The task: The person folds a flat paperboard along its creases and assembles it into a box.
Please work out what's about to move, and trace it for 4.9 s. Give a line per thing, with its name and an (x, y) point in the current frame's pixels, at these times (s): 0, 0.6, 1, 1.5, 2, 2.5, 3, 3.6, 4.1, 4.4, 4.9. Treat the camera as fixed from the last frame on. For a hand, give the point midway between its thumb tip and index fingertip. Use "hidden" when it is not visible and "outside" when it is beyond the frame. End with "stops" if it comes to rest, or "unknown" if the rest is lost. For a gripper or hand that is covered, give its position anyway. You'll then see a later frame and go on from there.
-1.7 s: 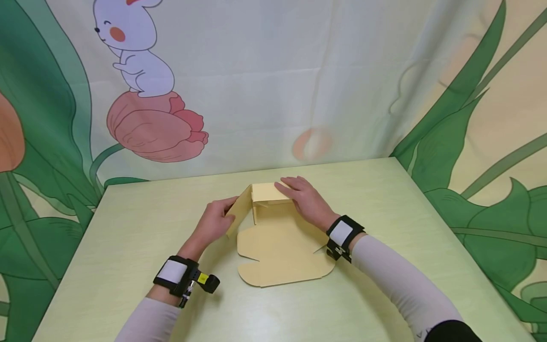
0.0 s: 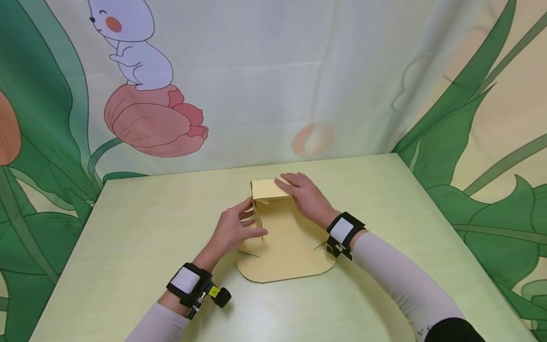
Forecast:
left hand: (261, 211) (262, 202) (262, 195) (262, 193) (263, 192) (263, 193) (262, 192) (256, 190) (255, 191) (256, 192) (255, 196)

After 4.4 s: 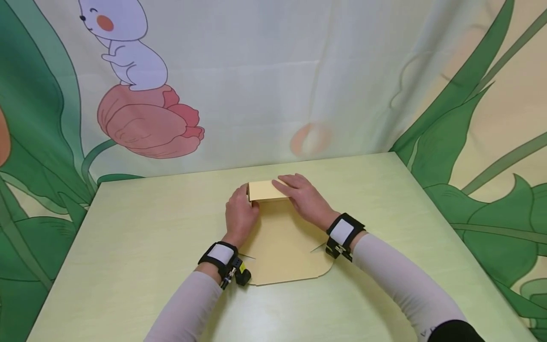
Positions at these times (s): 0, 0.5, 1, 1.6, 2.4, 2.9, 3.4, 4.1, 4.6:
tan paperboard box: (279, 231) (279, 230) (280, 230) (279, 231) (267, 210) (257, 202) (259, 196) (263, 197) (265, 199)
left hand: (254, 193) (253, 197) (256, 191) (260, 196) (234, 189) (214, 206) (222, 202) (219, 193) (225, 203)
right hand: (280, 187) (279, 187) (281, 186) (281, 187) (296, 196) (303, 183) (291, 163) (291, 159) (294, 153)

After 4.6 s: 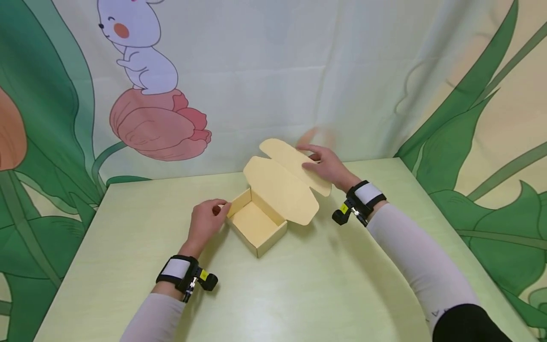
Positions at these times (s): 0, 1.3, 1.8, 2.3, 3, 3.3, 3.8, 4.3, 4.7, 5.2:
tan paperboard box: (270, 201) (260, 189) (262, 189) (261, 188) (261, 188) (263, 188) (263, 188) (264, 189) stops
left hand: (230, 205) (238, 210) (236, 206) (218, 177) (228, 173) (231, 174) (233, 175) (241, 176) (235, 187) (238, 180)
right hand: (299, 156) (286, 202) (292, 196) (300, 163) (295, 166) (294, 169) (288, 171) stops

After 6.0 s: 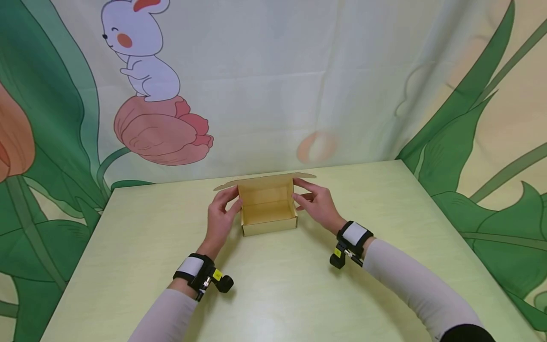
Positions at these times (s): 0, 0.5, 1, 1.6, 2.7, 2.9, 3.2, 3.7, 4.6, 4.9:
tan paperboard box: (267, 203) (268, 209) (269, 210) (268, 212) (269, 216) stops
left hand: (242, 193) (243, 203) (243, 210) (245, 214) (233, 218) (234, 218) (235, 218) (236, 217) (244, 202) (244, 205)
right hand: (291, 187) (292, 199) (293, 202) (294, 207) (300, 209) (300, 209) (302, 208) (305, 208) (293, 199) (292, 200)

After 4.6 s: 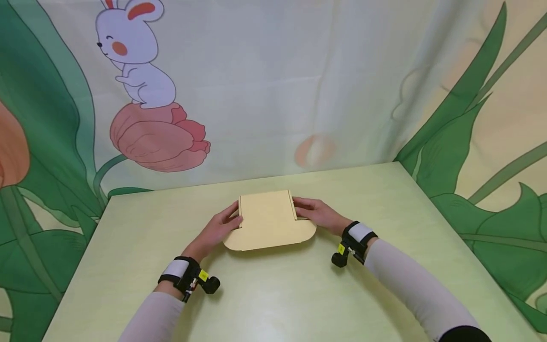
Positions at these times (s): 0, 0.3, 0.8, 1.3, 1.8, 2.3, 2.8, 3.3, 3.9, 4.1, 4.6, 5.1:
tan paperboard box: (268, 221) (269, 223) (270, 221) (266, 214) (265, 202) stops
left hand: (242, 207) (242, 209) (240, 208) (239, 208) (241, 212) (241, 210) (221, 201) (223, 177) (230, 183) (232, 184) (236, 185) (237, 185)
right hand: (291, 202) (290, 204) (296, 208) (290, 210) (289, 202) (290, 201) (301, 191) (296, 174) (295, 178) (295, 182) (291, 182) (289, 181)

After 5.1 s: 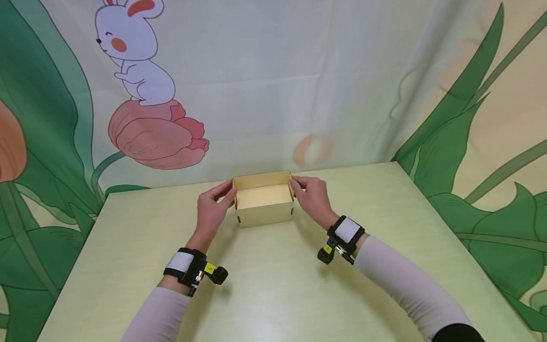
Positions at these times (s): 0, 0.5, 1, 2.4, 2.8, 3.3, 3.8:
left hand: (236, 184) (236, 184) (238, 190) (241, 202) stops
right hand: (288, 180) (288, 177) (288, 182) (287, 194) (287, 197) stops

